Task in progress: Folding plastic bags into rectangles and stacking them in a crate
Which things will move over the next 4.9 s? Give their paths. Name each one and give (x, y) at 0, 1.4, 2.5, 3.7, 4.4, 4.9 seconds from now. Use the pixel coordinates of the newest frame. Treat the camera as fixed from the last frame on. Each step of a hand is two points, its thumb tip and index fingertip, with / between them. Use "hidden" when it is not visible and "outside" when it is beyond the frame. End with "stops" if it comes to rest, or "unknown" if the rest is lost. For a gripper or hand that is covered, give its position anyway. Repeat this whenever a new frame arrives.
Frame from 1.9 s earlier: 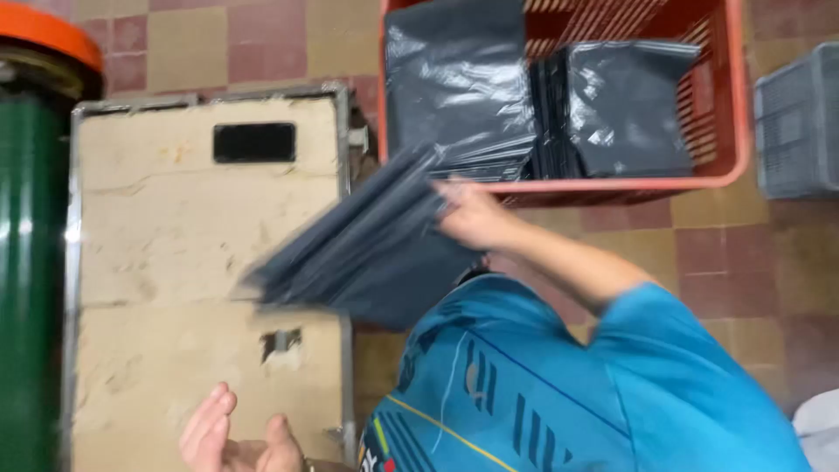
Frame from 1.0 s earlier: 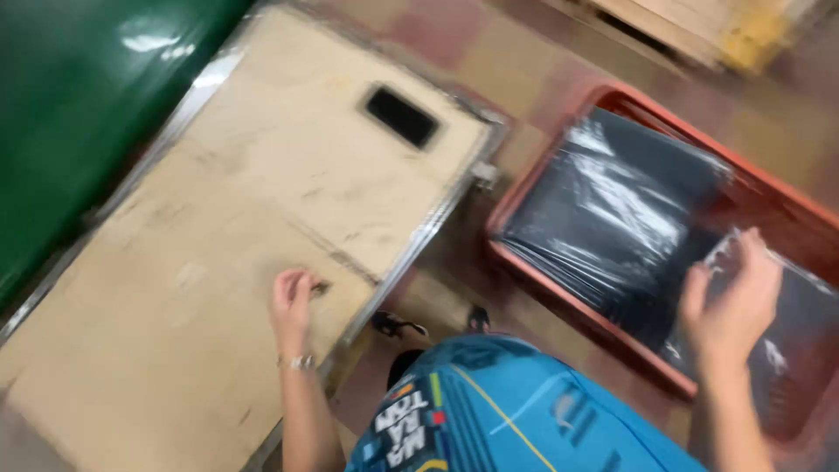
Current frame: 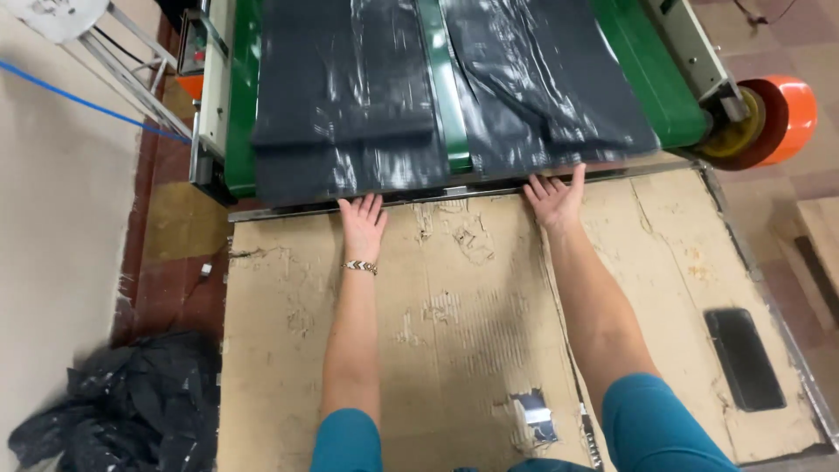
black plastic bag: (347, 92) (384, 323) (373, 374) outside (372, 315) (372, 322)
left hand: (340, 200)/(361, 197) (357, 301)/(356, 296) outside outside (272, 308)/(266, 317) (346, 311)/(337, 296)
right hand: (583, 164)/(554, 182) (480, 424)/(481, 393) (476, 394)/(485, 401) outside (435, 228)/(448, 204) (412, 226)/(412, 214)

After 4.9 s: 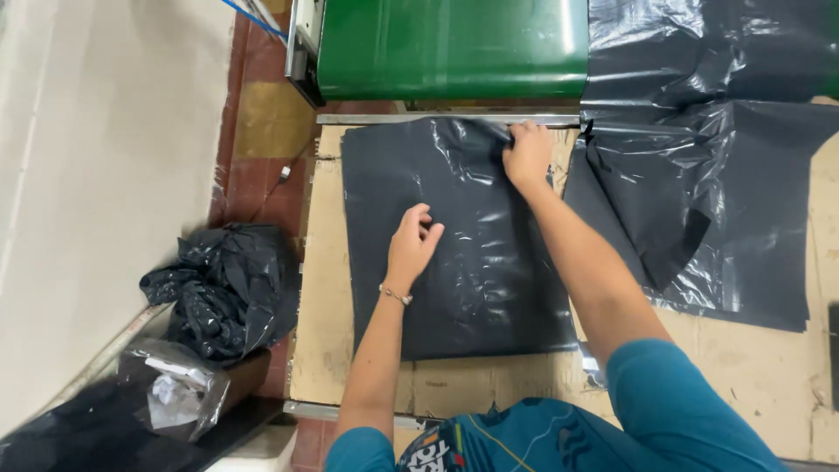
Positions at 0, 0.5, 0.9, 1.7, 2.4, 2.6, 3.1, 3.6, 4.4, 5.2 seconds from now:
black plastic bag: (456, 239) (459, 296) (455, 311) (484, 322) (420, 307) stops
black plastic bag: (701, 151) (701, 151) (701, 151) (701, 151) (642, 146) (627, 150) (632, 139) (670, 80) (644, 441) (568, 251)
left hand: (431, 224)/(424, 208) (361, 253)/(360, 251) (407, 368)/(400, 353) (411, 278)/(426, 280) (391, 270)/(367, 259) (563, 248)/(566, 233) (625, 301)/(627, 261) (610, 251)/(613, 238) outside (533, 216)/(514, 212)
right hand: (508, 148)/(510, 134) (549, 319)/(537, 321) (508, 359)/(496, 340) (517, 353)/(501, 354) (770, 292)/(796, 294) (746, 278)/(809, 282) (757, 278)/(781, 282) outside outside (720, 170)/(732, 183)

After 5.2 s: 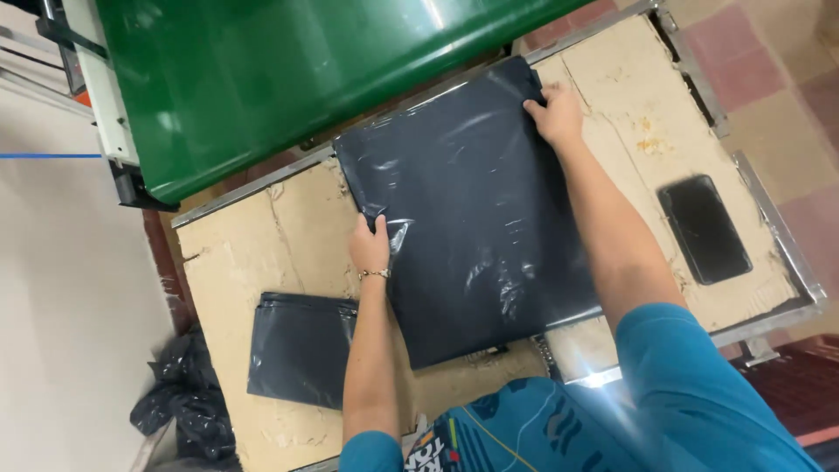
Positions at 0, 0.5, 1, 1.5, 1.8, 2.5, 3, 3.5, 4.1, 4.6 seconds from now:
black plastic bag: (472, 216) (471, 208) (494, 267) (502, 270) (506, 271) (564, 273) (574, 268) (539, 321) (321, 332) (317, 339)
left hand: (381, 216)/(369, 217) (472, 225)/(461, 208) (383, 223)/(423, 213) (411, 270)/(383, 256) (460, 367)/(457, 358) (501, 241)/(498, 243) (520, 240)/(496, 239) (476, 373)/(442, 356) (258, 349)/(248, 351) (295, 356)/(252, 343)
right hand: (523, 102)/(541, 107) (514, 108)/(551, 80) (561, 190)/(562, 187) (619, 283)/(601, 279) (565, 310)/(560, 299) (588, 324)/(575, 324) (608, 315)/(599, 330) (553, 316)/(567, 295) (360, 355)/(365, 333) (342, 435)/(311, 411)

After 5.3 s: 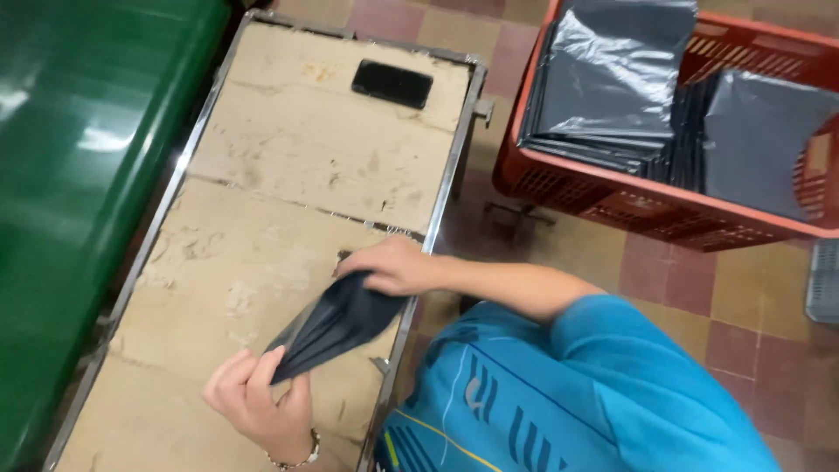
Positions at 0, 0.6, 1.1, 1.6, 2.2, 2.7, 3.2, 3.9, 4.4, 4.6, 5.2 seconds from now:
black plastic bag: (334, 328) (627, 59) hidden hidden hidden hidden hidden hidden hidden hidden hidden
black plastic bag: (334, 321) (613, 45) hidden hidden hidden hidden hidden hidden hidden hidden hidden
black plastic bag: hidden hidden outside outside (138, 378) (154, 388) (161, 394) (172, 424) outside (188, 413) (204, 362)
black plastic bag: hidden hidden outside (96, 137) (235, 146) stops
left hand: (279, 361)/(271, 356) (243, 364)/(234, 361) (110, 357)/(121, 352) (83, 387)/(106, 385) (331, 441)/(344, 443) (314, 373)/(301, 378) (342, 395)/(299, 396) outside outside outside (165, 450)/(152, 469)
right hand: (371, 276)/(344, 265) (668, 48)/(693, 37) (242, 166)/(235, 169) (183, 161)/(192, 169) (296, 311)/(300, 312) (299, 303)/(306, 306) (308, 302)/(315, 302) (265, 333)/(246, 336) (291, 308)/(285, 306) (161, 275)/(176, 264) (158, 284)/(127, 255)

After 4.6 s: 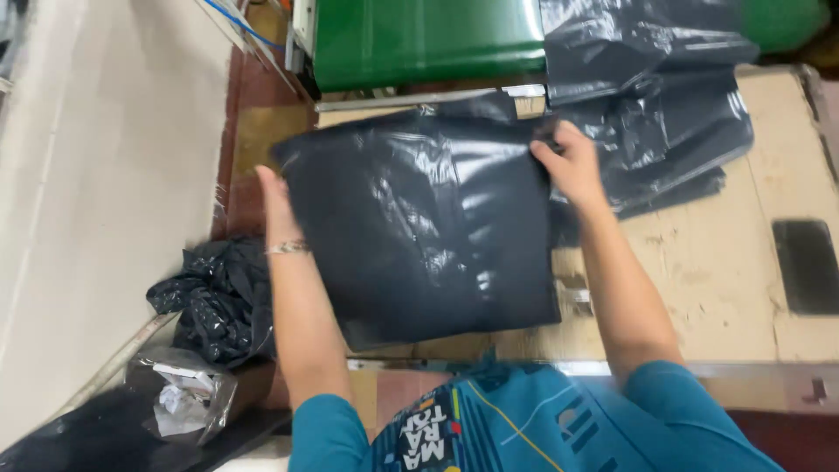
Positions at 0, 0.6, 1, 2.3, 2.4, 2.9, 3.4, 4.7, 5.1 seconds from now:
black plastic bag: (426, 223) (448, 202) (443, 211) (448, 263) (446, 264) (458, 300) (446, 279) (402, 273) (402, 273)
black plastic bag: (649, 105) (649, 105) (649, 105) (649, 105) (649, 105) (649, 105) (649, 105) (613, 227) (644, 322)
left hand: (277, 145)/(292, 161) (366, 197)/(352, 195) (423, 206)/(431, 205) (413, 307)/(388, 264) (405, 337)/(386, 294) (412, 277)/(427, 299) (386, 264)/(377, 272) (522, 347)/(521, 344) (463, 331)/(470, 317)
right hand: (536, 150)/(548, 158) (490, 128)/(509, 93) (488, 139)/(495, 123) (470, 238)/(482, 204) (472, 257)/(483, 224) (470, 346)/(465, 342) (547, 304)/(537, 307) (821, 330)/(809, 316) outside

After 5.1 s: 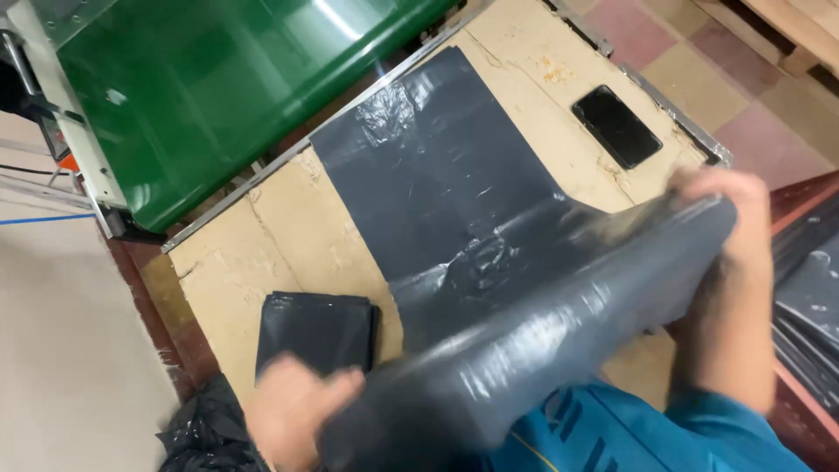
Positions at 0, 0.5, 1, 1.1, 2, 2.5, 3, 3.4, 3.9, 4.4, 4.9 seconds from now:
black plastic bag: (317, 336) (317, 336) (317, 336) (317, 336) (317, 336) (317, 336) (317, 336) (317, 336) (317, 336) (334, 341) (356, 349)
black plastic bag: (492, 269) (431, 183) (433, 169) (432, 165) (468, 220) (484, 213) (525, 207) (536, 201) (377, 288) (322, 331) (358, 343)
left hand: (340, 384)/(337, 370) (350, 191)/(346, 199) (410, 179)/(398, 164) (432, 187)/(422, 173) (381, 235)/(361, 230) (469, 313)/(459, 311) (448, 184)/(459, 208) (487, 192)/(476, 187) (305, 339)/(291, 337) (278, 333)/(258, 341) (321, 351)/(318, 325)
right hand: (673, 197)/(673, 202) (479, 115)/(487, 111) (465, 95)/(477, 87) (445, 50)/(464, 54) (575, 217)/(562, 212) (479, 282)/(466, 262) (553, 252)/(541, 255) (560, 240)/(555, 243) (432, 306)/(430, 285) (362, 346)/(366, 327) (379, 331)/(372, 289)

